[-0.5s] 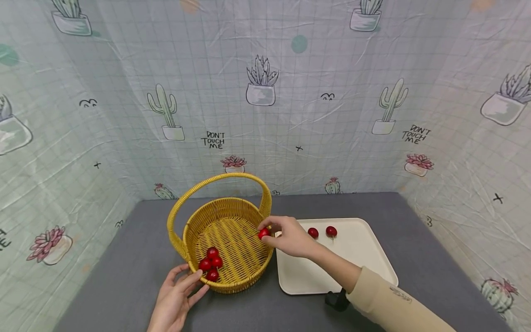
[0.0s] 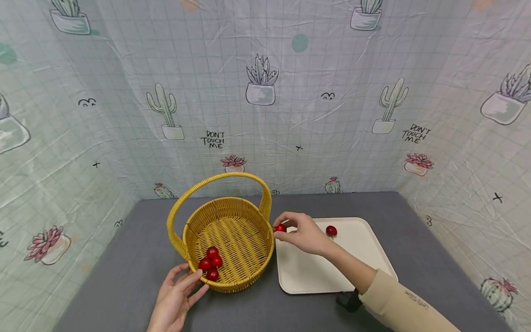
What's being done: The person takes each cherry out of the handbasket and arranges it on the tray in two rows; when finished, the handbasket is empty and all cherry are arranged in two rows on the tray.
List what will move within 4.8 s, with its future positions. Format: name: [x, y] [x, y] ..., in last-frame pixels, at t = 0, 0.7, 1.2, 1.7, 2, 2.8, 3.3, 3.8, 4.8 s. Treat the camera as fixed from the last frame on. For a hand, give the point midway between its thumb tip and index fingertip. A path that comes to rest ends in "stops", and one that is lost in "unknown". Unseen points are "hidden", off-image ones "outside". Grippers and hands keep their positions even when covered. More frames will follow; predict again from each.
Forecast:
red cherry: [280, 230] [302, 228] [315, 226] [327, 225] [335, 223] [349, 223] [351, 228] stops
right hand: [272, 232] [295, 231] [310, 227] [323, 227] [331, 225] [345, 224] [348, 229] [347, 230] [348, 223]

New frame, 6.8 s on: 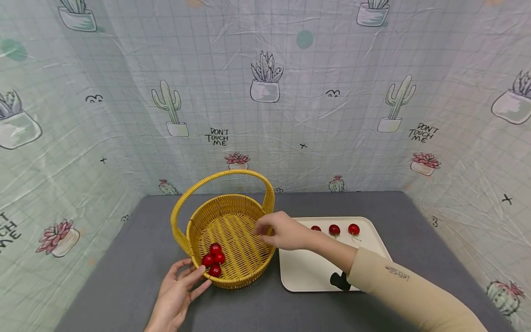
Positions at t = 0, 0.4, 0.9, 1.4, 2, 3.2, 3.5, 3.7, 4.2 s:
red cherry: [220, 258] [220, 258] [220, 258] [220, 258] [218, 257] [225, 248] [230, 247] [238, 247] [258, 245]
right hand: [255, 239] [240, 248] [229, 252] [220, 256] [216, 257] [221, 250] [226, 249] [232, 250] [254, 247]

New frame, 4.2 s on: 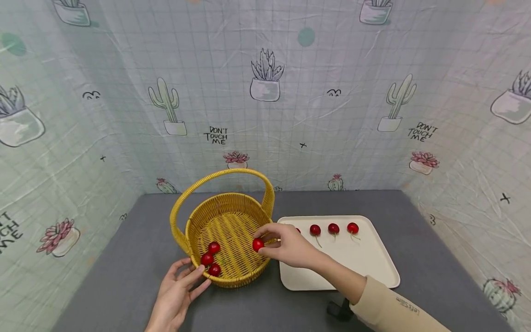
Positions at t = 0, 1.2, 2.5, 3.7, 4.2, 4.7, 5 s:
red cherry: [258, 244] [297, 249] [298, 255] stops
right hand: [254, 247] [294, 251] [297, 255] [256, 239] [236, 245] [218, 248] [214, 248]

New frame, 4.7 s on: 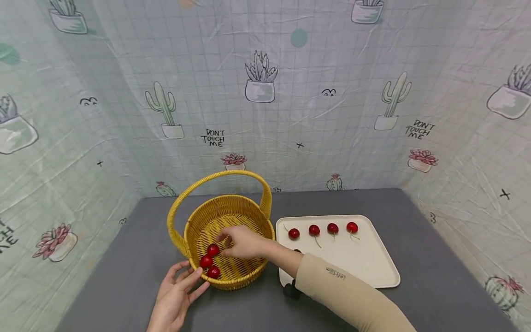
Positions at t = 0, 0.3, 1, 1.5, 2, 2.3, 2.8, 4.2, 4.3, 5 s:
red cherry: [213, 250] [213, 250] [213, 250] [216, 251] [217, 251] [218, 251] [224, 247] [270, 231] [274, 230] [301, 228]
right hand: [216, 249] [212, 249] [206, 251] [208, 254] [210, 253] [211, 254] [217, 251] [264, 233] [269, 233] [298, 230]

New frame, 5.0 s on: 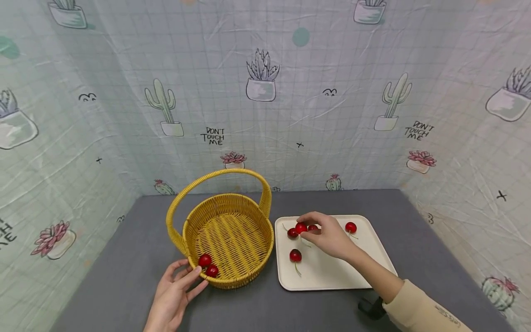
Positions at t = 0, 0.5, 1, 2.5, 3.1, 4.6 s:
red cherry: [300, 228] [316, 240] [318, 250] hidden [318, 253] [318, 253]
right hand: [297, 230] [312, 242] [314, 253] [264, 244] [229, 260] [209, 273]

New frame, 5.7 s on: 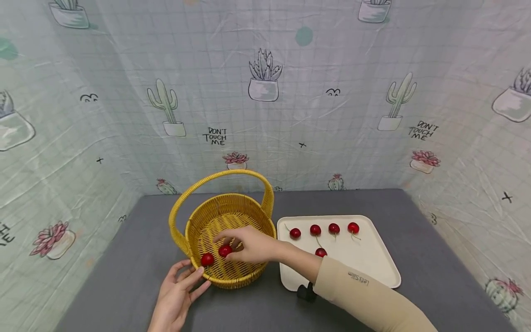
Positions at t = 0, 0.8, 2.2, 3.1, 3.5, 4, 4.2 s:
red cherry: [225, 250] [252, 237] [305, 228] [325, 235] [338, 241] [344, 248] [344, 252]
right hand: [217, 252] [247, 241] [301, 232] [322, 236] [334, 244] [340, 253] [340, 256]

